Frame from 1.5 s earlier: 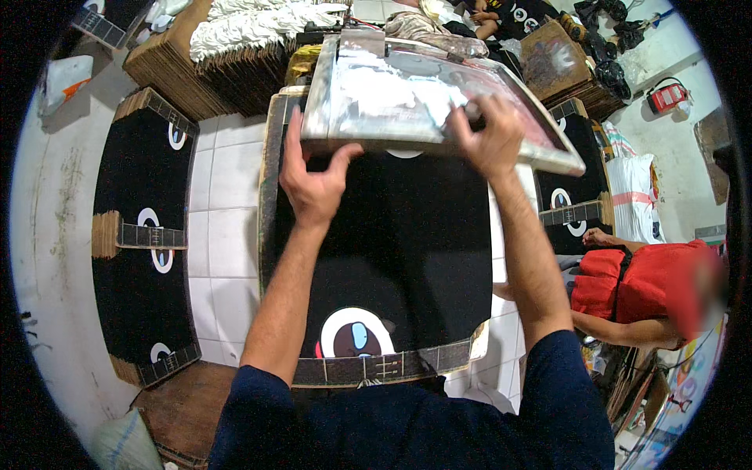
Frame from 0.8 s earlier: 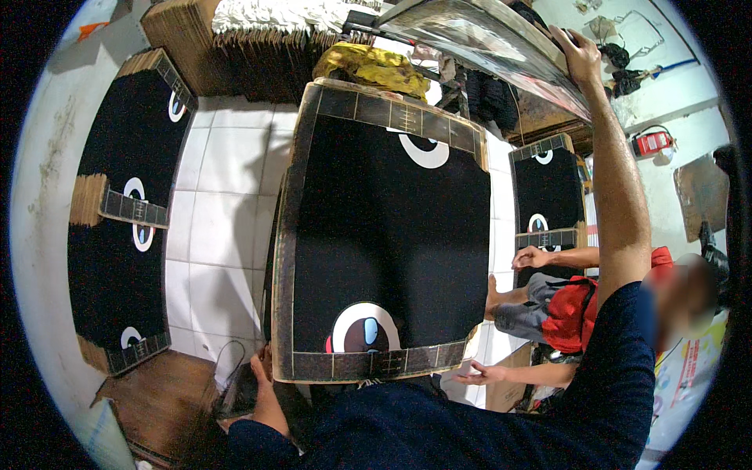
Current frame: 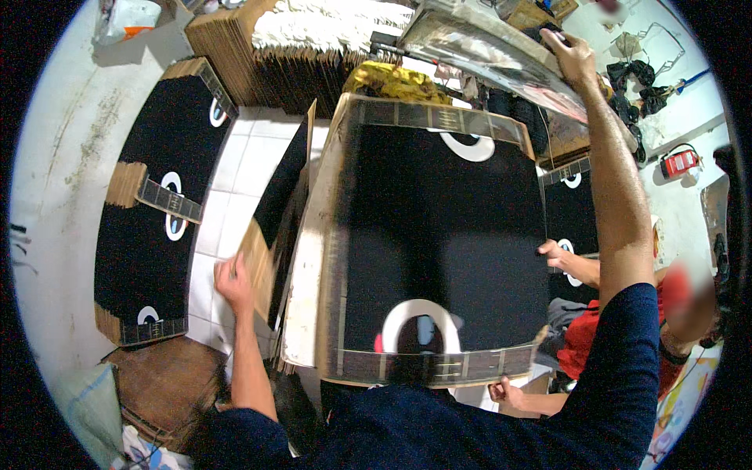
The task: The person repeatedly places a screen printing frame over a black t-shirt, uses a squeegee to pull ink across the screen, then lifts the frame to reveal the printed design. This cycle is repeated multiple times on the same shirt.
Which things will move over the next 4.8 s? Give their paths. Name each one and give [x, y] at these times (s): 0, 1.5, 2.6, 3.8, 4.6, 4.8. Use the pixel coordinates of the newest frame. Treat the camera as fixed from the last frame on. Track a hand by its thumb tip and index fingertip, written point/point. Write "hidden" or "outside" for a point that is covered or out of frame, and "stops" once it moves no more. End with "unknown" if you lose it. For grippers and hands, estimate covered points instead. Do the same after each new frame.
screen printing frame: [511, 68] [518, 74] [523, 74] [456, 165] stops
small squeegee with blue ink: [555, 35] [553, 51] hidden [465, 164] [460, 155] [460, 173]
board with black printed t-shirt: [277, 217] [409, 239] [398, 253] stops
left hand: [237, 254]/[235, 258] [269, 303]/[276, 320] [294, 328]/[264, 317] [384, 230]/[353, 189] stops
right hand: [542, 32]/[554, 36] [538, 42]/[546, 46] [548, 18]/[555, 29] [465, 170]/[465, 162] [462, 164]/[464, 158] [463, 179]/[465, 174]

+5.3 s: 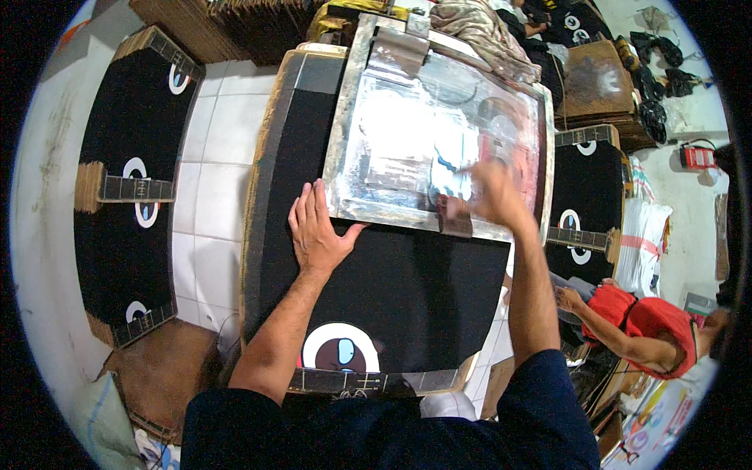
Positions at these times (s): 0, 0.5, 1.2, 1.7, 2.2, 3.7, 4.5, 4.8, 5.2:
screen printing frame: [437, 132] [434, 130] [430, 128] [437, 131] [430, 128] [444, 135] [458, 143] [485, 130] [549, 25]
small squeegee with blue ink: [455, 216] [455, 216] [455, 216] [455, 216] [455, 216] [457, 193] [456, 211] [529, 172] [633, 33]
small squeegee with white ink: [398, 53] [394, 54] [402, 73] [389, 135] [400, 118] [406, 54] [406, 54] [406, 54] hidden
left hand: [359, 223]/[318, 180] [363, 224]/[320, 181] [364, 225]/[323, 182] [362, 218]/[323, 175] [362, 221]/[328, 181] [353, 221]/[321, 184] [344, 215]/[317, 182] [376, 178]/[317, 125] [244, 303]/[256, 306]
right hand: [449, 199]/[457, 166] [395, 74]/[403, 45] [417, 90]/[412, 72] [413, 143]/[406, 133] [412, 128]/[417, 101] [464, 211]/[463, 186] [454, 223]/[457, 204] [510, 165]/[531, 162] [612, 17]/[625, 23]

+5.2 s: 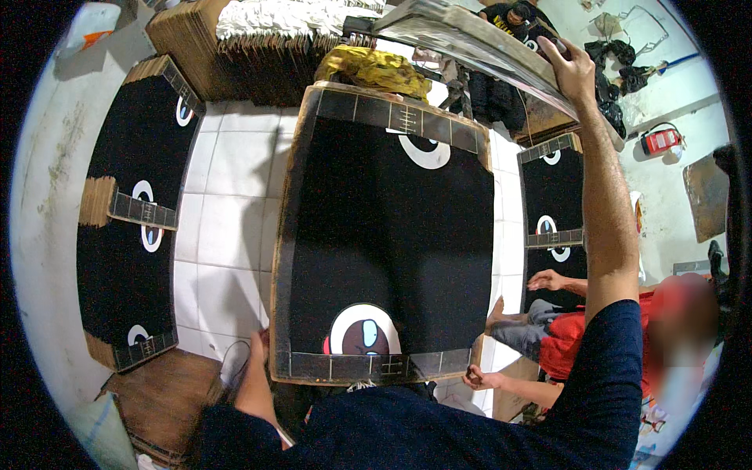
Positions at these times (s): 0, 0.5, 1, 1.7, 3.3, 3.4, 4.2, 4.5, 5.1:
screen printing frame: [499, 56] [483, 44] [474, 46] [500, 68] [481, 71] [482, 72] [493, 60] [501, 47] [499, 53]
small squeegee with blue ink: [557, 47] [562, 35] [554, 28] [524, 29] hidden hidden hidden hidden hidden
board with black printed t-shirt: hidden [278, 262] [260, 220] [317, 252] [368, 259] [368, 259] [369, 245] stops
left hand: [256, 318]/[267, 322] [259, 347]/[256, 343] [226, 266]/[224, 277] [469, 361]/[470, 352] [262, 333]/[245, 329] [263, 334]/[246, 330] [269, 324]/[240, 317] [285, 279]/[254, 262] [418, 145]/[399, 118]
right hand: [539, 42]/[553, 42] [546, 29]/[552, 28] [534, 22]/[546, 24] [510, 24]/[521, 24] [515, 15]/[530, 25] [515, 14]/[530, 25] outside/[537, 8] outside/[535, 4] unknown

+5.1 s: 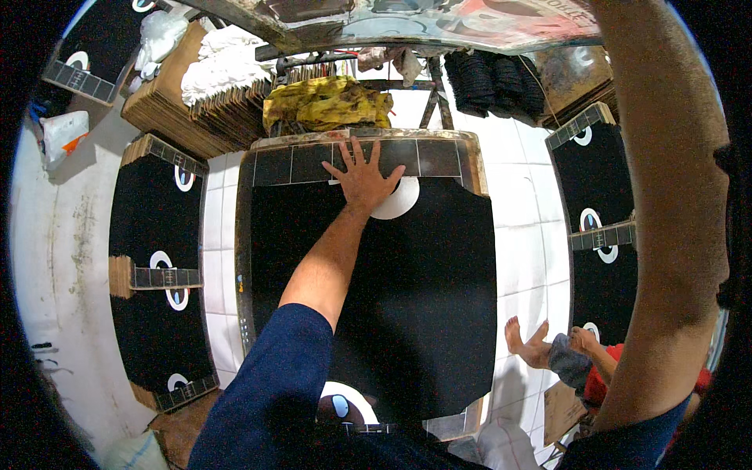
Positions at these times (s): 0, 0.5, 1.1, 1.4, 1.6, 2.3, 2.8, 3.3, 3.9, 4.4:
screen printing frame: [432, 22] [435, 30] [397, 195] [394, 191] [392, 189] [387, 190] [386, 189] [376, 185] [371, 188] [367, 190]
small squeegee with blue ink: hidden hidden [400, 264] [402, 209] [387, 159] [392, 169] [408, 249] [410, 265] stops
small squeegee with white ink: hidden hidden [330, 127] [330, 127] [330, 127] [330, 127] [330, 127] [331, 123] [331, 199] [332, 194]
left hand: [402, 170]/[375, 142] [383, 151]/[355, 130] [307, 268]/[329, 267] [336, 291]/[287, 265] [341, 292]/[287, 261] [339, 291]/[290, 262] [340, 288]/[291, 260] [343, 290]/[294, 261] stops

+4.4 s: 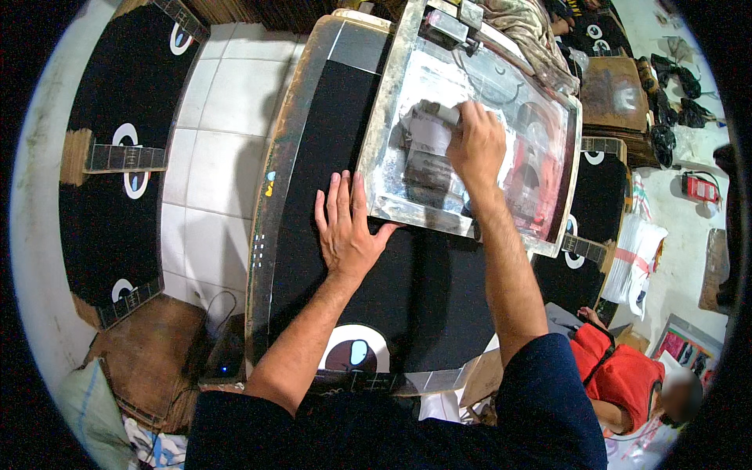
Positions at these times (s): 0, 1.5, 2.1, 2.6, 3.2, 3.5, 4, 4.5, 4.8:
screen printing frame: [472, 127] [474, 125] [481, 132] [484, 142] [501, 146] [565, 158] [630, 72] [595, 34] [601, 48]
small squeegee with blue ink: [494, 222] [494, 222] [494, 222] [500, 121] [489, 218] [586, 196] [693, 98] [693, 90] [691, 83]
small squeegee with white ink: [442, 114] [456, 92] [454, 37] [454, 37] [454, 37] [454, 37] hidden hidden hidden
board with black printed t-shirt: hidden hidden hidden hidden hidden hidden hidden [259, 249] [248, 236]
left hand: [396, 223]/[355, 175] [394, 221]/[369, 181] [384, 218]/[361, 180] [371, 215]/[349, 179] [376, 211]/[356, 177] [443, 175]/[401, 108] [235, 282]/[243, 289] [238, 320]/[238, 314] [219, 309]/[216, 312]
right hand: [461, 127]/[459, 111] [466, 105]/[477, 86] [488, 197]/[503, 155] [500, 129]/[504, 107] [491, 228]/[500, 210] [566, 183]/[583, 185] [680, 82]/[681, 75] [681, 69]/[680, 67] [678, 62]/[676, 65]

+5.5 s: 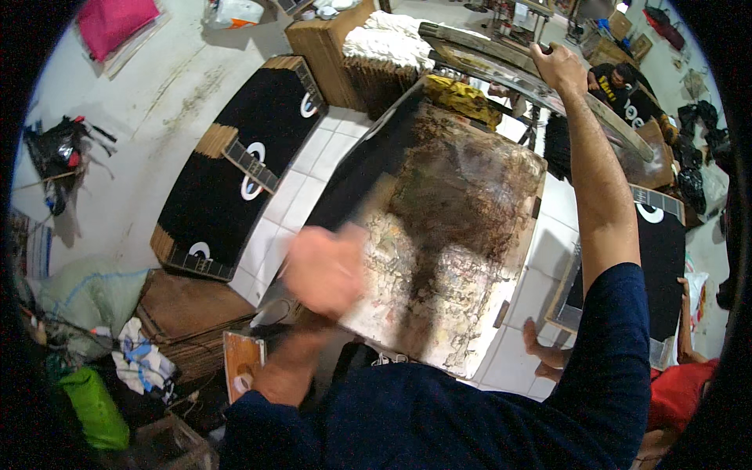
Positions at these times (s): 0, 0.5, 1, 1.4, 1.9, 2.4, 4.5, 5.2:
screen printing frame: [535, 80] [533, 84] [537, 82] [531, 82] [533, 90] [529, 89] [530, 81] [490, 173]
small squeegee with blue ink: [544, 49] [545, 56] [561, 54] [556, 56] hidden hidden hidden [477, 205]
board with black printed t-shirt: [353, 182] [382, 214] [386, 213] [438, 242] [421, 243] [419, 239] [442, 218] [442, 218]
left hand: [359, 247]/[357, 240] [437, 333]/[439, 305] [262, 250]/[269, 263] [310, 254]/[311, 272] [307, 276]/[294, 270] [312, 269]/[297, 260] [457, 119]/[451, 113] [413, 210]/[394, 199]
right hand: [531, 45]/[548, 49] [532, 50]/[549, 56] [543, 49]/[560, 49] [540, 48]/[560, 57] [544, 45]/[562, 52] [548, 32]/[562, 40] [550, 42]/[558, 63] [476, 210]/[482, 200]

